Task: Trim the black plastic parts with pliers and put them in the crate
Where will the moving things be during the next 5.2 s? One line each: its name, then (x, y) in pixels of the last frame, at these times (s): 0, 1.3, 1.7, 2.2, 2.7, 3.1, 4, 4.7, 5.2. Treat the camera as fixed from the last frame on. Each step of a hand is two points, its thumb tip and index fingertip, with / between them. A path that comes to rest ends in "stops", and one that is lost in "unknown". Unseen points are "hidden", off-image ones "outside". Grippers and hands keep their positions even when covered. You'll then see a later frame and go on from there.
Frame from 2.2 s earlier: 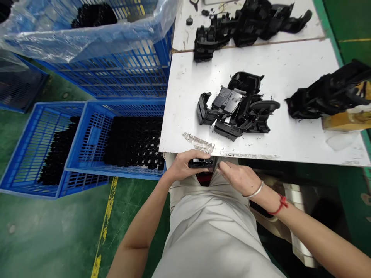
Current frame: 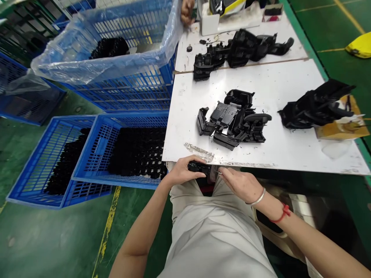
red-handled trimming knife: (219, 172) (214, 170) (212, 168) (213, 169) (213, 170) hidden hidden hidden hidden

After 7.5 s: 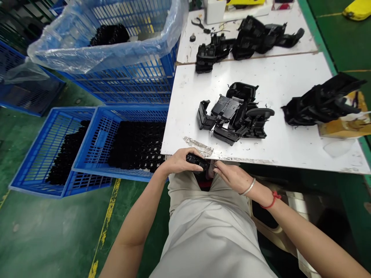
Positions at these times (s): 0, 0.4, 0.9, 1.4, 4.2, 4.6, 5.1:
black plastic molded part: (198, 161) (198, 160) (197, 160) (201, 167) (228, 56) stops
black plastic molded part: (205, 117) (205, 117) (205, 117) (205, 117) (205, 117) (206, 116) (206, 140)
red-handled trimming knife: (214, 169) (214, 167) (211, 166) (221, 170) hidden (251, 158) (255, 157)
left hand: (203, 169)/(202, 159) (203, 168)/(202, 159) (203, 167)/(202, 158) (206, 174)/(203, 162) (226, 77)/(225, 64) (220, 121)/(218, 95) (219, 157)/(206, 112)

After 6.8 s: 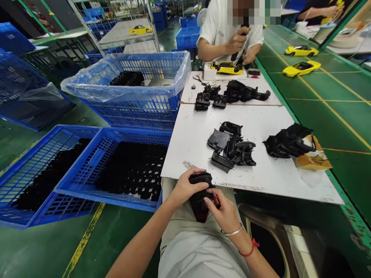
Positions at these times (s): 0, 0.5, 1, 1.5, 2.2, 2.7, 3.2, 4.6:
red-handled trimming knife: (216, 198) (225, 193) (221, 191) (219, 189) stops
left hand: (208, 184)/(205, 172) (209, 192)/(208, 178) (211, 195)/(211, 181) stops
right hand: (206, 198)/(206, 192) (226, 194)/(222, 198) (217, 195)/(222, 198) (214, 193)/(221, 196) stops

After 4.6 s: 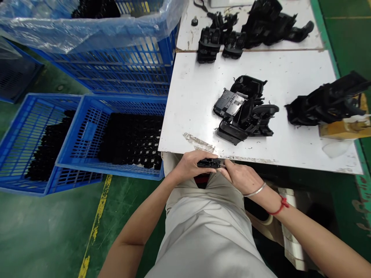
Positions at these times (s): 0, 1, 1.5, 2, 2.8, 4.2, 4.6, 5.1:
black plastic molded part: (209, 164) (209, 163) (209, 164) (208, 164) (210, 165) (209, 165) (205, 172) (206, 179)
red-handled trimming knife: (224, 164) (224, 166) (223, 166) (224, 167) (228, 170) (233, 168) (217, 175) (220, 176)
left hand: (216, 172)/(217, 157) (216, 171)/(217, 159) (216, 171)/(217, 159) (215, 169)/(216, 160) (216, 172)/(218, 159) (218, 173)/(218, 158) (206, 177)/(205, 160) (214, 191)/(210, 160)
right hand: (217, 168)/(225, 168) (218, 168)/(226, 170) (218, 169)/(226, 169) (218, 169)/(227, 170) (228, 172)/(232, 175) (231, 170)/(231, 175) (210, 176)/(209, 167) (215, 177)/(209, 172)

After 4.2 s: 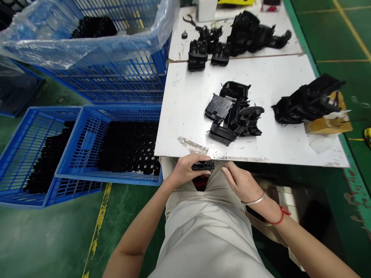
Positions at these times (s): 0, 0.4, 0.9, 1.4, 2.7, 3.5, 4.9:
black plastic molded part: (202, 166) (198, 173) (199, 180) (198, 162) stops
red-handled trimming knife: (225, 168) (209, 176) (213, 176) (223, 167) (212, 165) stops
left hand: (210, 173)/(210, 159) (199, 178)/(197, 162) (207, 190)/(202, 161) (206, 171)/(203, 156) (207, 169)/(205, 158) stops
right hand: (223, 170)/(224, 174) (202, 177)/(203, 168) (208, 177)/(203, 173) (223, 169)/(221, 172) (221, 168)/(215, 168) (221, 170)/(216, 170) (218, 170)/(214, 169)

